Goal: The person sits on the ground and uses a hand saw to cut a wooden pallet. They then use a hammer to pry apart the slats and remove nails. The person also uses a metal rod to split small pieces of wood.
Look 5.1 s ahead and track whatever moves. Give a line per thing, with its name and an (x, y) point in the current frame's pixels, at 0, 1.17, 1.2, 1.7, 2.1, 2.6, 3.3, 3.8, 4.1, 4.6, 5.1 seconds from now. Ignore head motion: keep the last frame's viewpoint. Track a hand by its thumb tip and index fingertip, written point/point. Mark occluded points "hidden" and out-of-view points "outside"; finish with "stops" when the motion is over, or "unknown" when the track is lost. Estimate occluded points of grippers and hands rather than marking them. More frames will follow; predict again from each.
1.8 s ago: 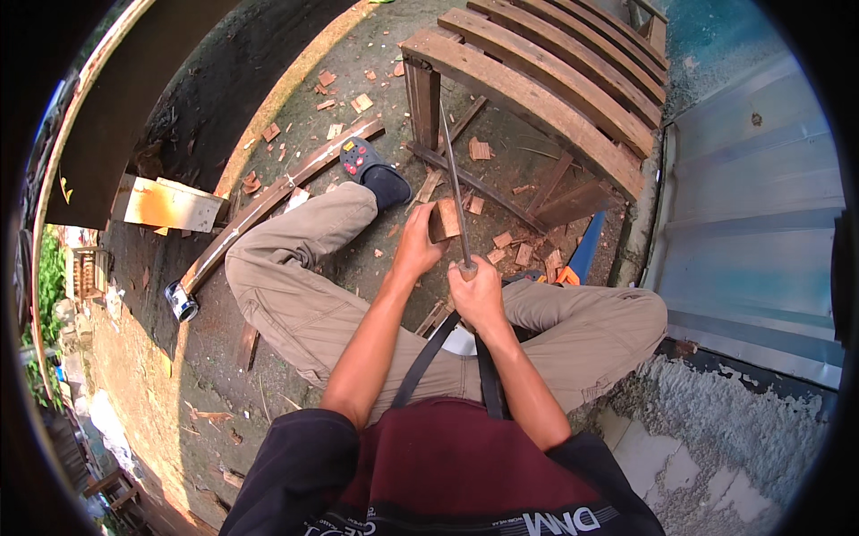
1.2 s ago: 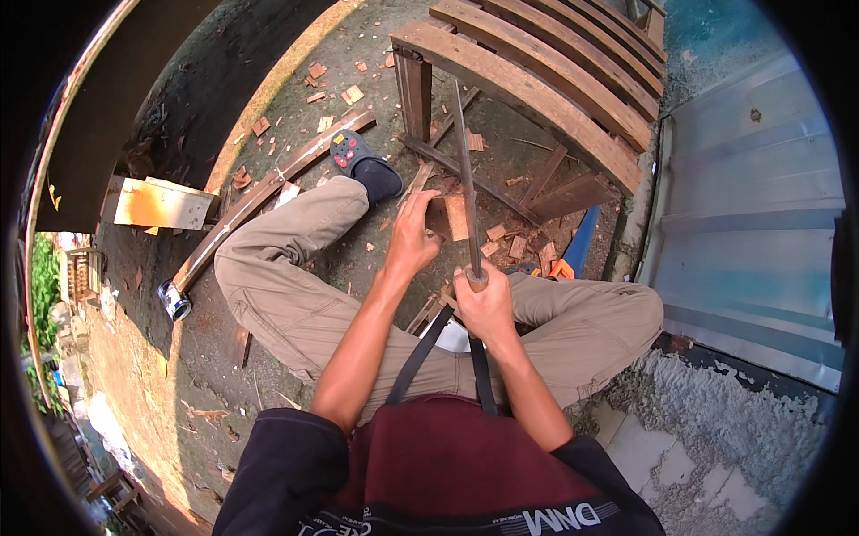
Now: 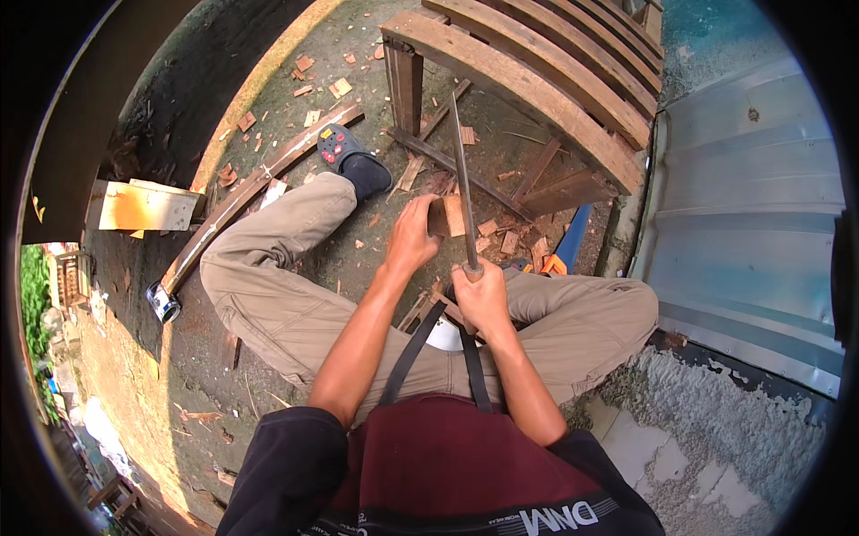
machete with wooden handle: (463, 185) (463, 172) (467, 172) (452, 172) (437, 161) (395, 181) (398, 190) (394, 157) (399, 184) (441, 187) (432, 183)
short wooden beam with notched end: (447, 216) (449, 211) (451, 213) (446, 208) (433, 199) (415, 211) (421, 212) (405, 207) (400, 205) (375, 190) (379, 191)
left hand: (436, 232)/(434, 193) (440, 231)/(435, 191) (440, 231)/(436, 190) (438, 223)/(433, 187) (437, 217)/(425, 180) (426, 230)/(413, 199) (377, 214)/(381, 201) (376, 208)/(368, 197) (366, 206)/(362, 198) (331, 182)/(318, 167) (318, 185)/(322, 169)
right hand: (454, 263)/(461, 265) (465, 267)/(477, 259) (468, 269)/(480, 261) (453, 261)/(465, 254) (446, 239)/(457, 234) (429, 273)/(438, 272) (424, 268)/(432, 269) (414, 260)/(421, 263) (414, 268)/(421, 270) (436, 249)/(444, 263) (427, 245)/(438, 260)

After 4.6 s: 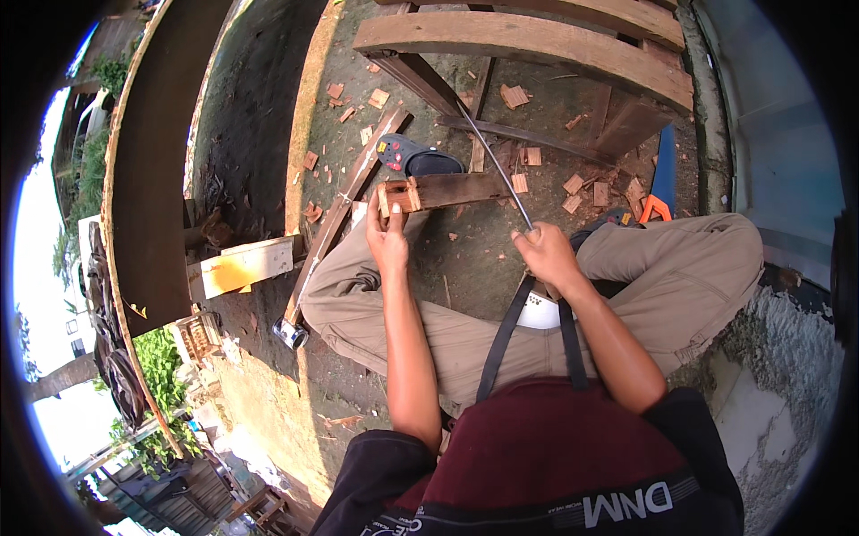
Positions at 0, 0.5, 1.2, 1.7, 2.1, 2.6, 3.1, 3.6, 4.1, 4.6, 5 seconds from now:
machete with wooden handle: (501, 170) (491, 169) (497, 152) (505, 150) (483, 186) (474, 192) (472, 194) (475, 189) (469, 185) (478, 181) (490, 174)
short wooden beam with notched end: (440, 193) (445, 193) (475, 224) (498, 218) (491, 216) (488, 219) (487, 220) (489, 212) (488, 211) (496, 205) (506, 199)
left hand: (394, 202)/(379, 190) (382, 209)/(384, 190) (435, 202)/(462, 182) (431, 184)/(489, 184) (427, 173)/(487, 182) (431, 173)/(490, 183) (429, 172)/(489, 182) (441, 180)/(495, 186) (430, 182)/(479, 181) (443, 172)/(492, 177) (447, 166)/(495, 159)
right hand: (514, 235)/(529, 246) (506, 233)/(523, 243) (499, 231)/(509, 236) (504, 233)/(517, 237) (504, 270)/(518, 278) (497, 273)/(518, 283) (496, 273)/(517, 280) (497, 266)/(516, 272) (499, 267)/(517, 272) (508, 268)/(523, 274) (514, 256)/(526, 259)

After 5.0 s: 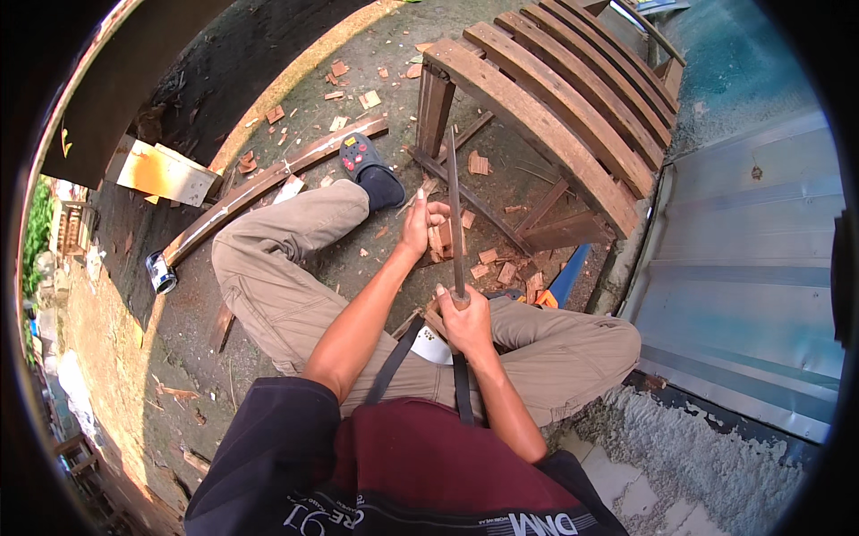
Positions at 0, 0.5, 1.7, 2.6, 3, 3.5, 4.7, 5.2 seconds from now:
machete with wooden handle: (455, 214) (460, 222) (509, 215) (436, 186) (409, 215) (401, 259) (396, 265) (388, 253)
short wooden beam with notched end: (443, 241) (448, 249) (450, 226) (408, 245) (407, 269) stops
left hand: (414, 190)/(450, 206) (422, 195)/(458, 221) (396, 191)/(434, 203) (392, 234)/(396, 225) (381, 268)/(382, 257) (389, 270)/(391, 260) (377, 272)/(381, 260) (375, 266)/(378, 256)
right hand: (441, 288)/(446, 295) (445, 293)/(452, 305) (466, 274)/(470, 284) (426, 259)/(436, 254) (420, 300)/(427, 311) (423, 318)/(430, 321) stops

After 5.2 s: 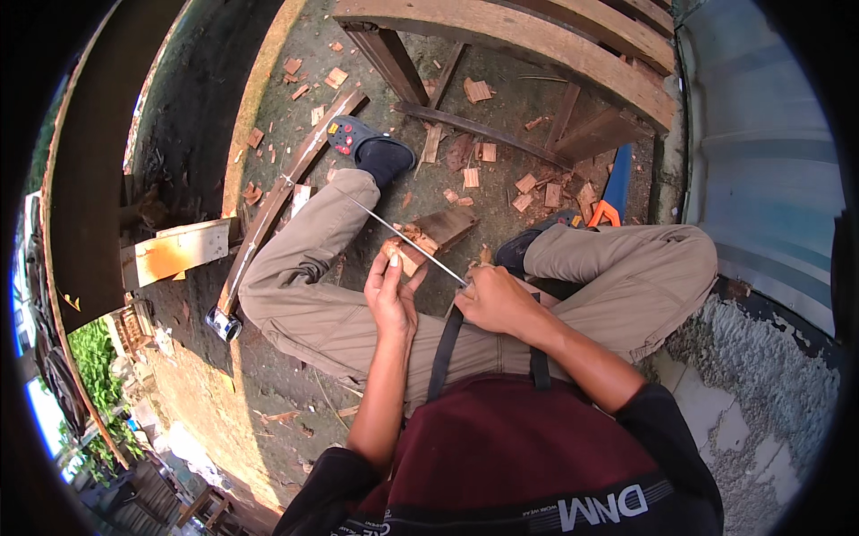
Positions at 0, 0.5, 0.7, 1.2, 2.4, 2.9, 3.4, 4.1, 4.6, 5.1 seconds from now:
machete with wooden handle: (401, 236) (378, 236) (391, 241) (425, 252) (404, 237) (417, 236) (414, 228) (411, 223) (463, 197) (445, 172)
short wooden beam with notched end: (431, 237) (429, 240) (430, 240) (431, 240) (432, 238) (438, 235) (434, 237) (437, 231) (435, 192) (436, 223)
left hand: (392, 256)/(395, 241) (392, 260)/(395, 243) (391, 261)/(394, 244) (393, 258)/(394, 242) (397, 253)/(390, 242) (398, 251)/(390, 241) (393, 254)/(389, 244) (405, 246)/(399, 229) (444, 201)/(418, 176) (397, 206)/(406, 188)
right hand: (458, 296)/(470, 291) (457, 300)/(468, 294) (466, 298)/(474, 288) (477, 301)/(486, 293) (464, 298)/(474, 288) (471, 291)/(482, 287) (466, 291)/(479, 296) (473, 291)/(484, 285) (476, 257)/(497, 272) (474, 242)/(493, 227)

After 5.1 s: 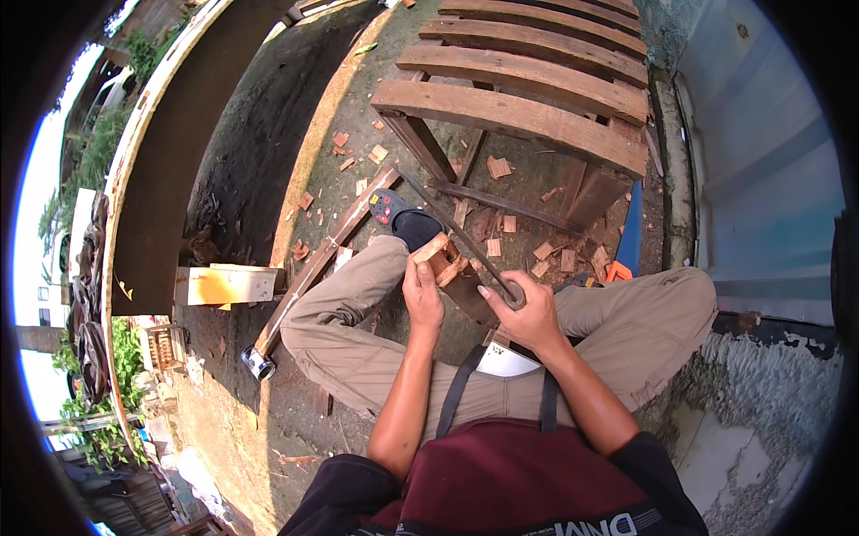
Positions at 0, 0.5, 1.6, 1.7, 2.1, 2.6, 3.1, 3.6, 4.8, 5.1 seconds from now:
machete with wooden handle: (459, 234) (640, 224) (675, 237) (674, 238) (658, 232) (658, 236) (599, 230) (601, 239) stops
short wooden beam with notched end: (454, 279) (458, 267) (550, 115) (557, 116) (561, 108) (562, 105) (569, 112) (566, 112) (568, 105) (568, 105)
left hand: (420, 262)/(430, 250) (387, 239)/(422, 214) (463, 77)/(449, 73) (484, 80)/(464, 72) (619, 140)/(595, 100) (617, 139)/(605, 92) (605, 137)/(597, 95) (616, 144)/(603, 98) (426, 234)/(427, 232) (443, 210)/(436, 205)
right hand: (483, 293)/(500, 281) (563, 272)/(567, 266) (626, 274)/(630, 272) (626, 274)/(631, 272) (620, 272)/(627, 270) (623, 271)/(636, 272) (581, 261)/(607, 249) (592, 265)/(610, 257) (604, 209)/(622, 211) (703, 193)/(703, 192)

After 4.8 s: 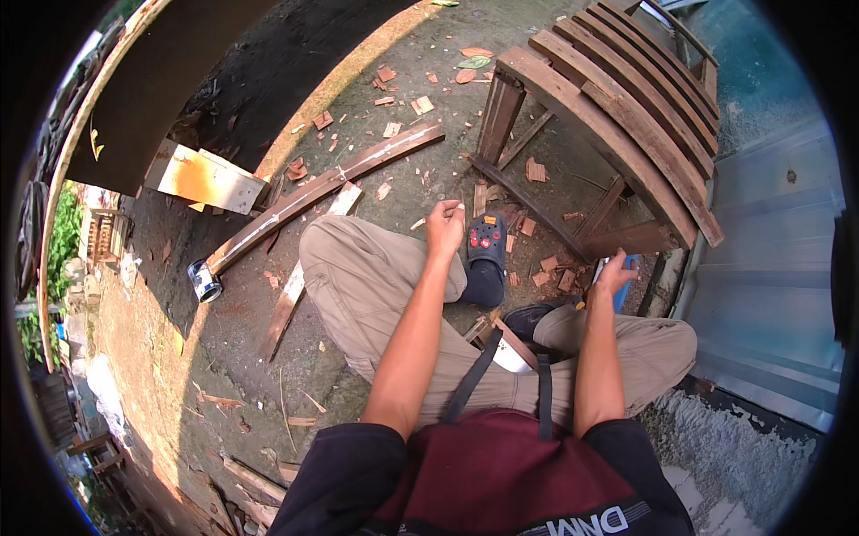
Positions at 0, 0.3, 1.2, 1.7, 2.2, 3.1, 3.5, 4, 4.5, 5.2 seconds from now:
claw hammer with wooden handle: hidden hidden hidden hidden (558, 342) (600, 347) (640, 324) (661, 305) (708, 347) (695, 219)
left hand: (461, 203)/(459, 201) (502, 190)/(491, 181) (615, 190)/(670, 161) (630, 198)/(672, 157) (630, 199)/(674, 161) (650, 223)/(686, 181) (617, 342)/(630, 313) (658, 330)/(655, 324) (701, 238)/(678, 220) (673, 139)/(659, 138)
right hand: (622, 251)/(631, 258) (718, 279)/(711, 276) (610, 257)/(607, 259) (578, 296)/(583, 297) (578, 336)/(577, 337) (624, 333)/(630, 344) (674, 325)/(659, 319) (664, 315)/(705, 321) (698, 309)/(692, 320) (695, 234)/(700, 229)

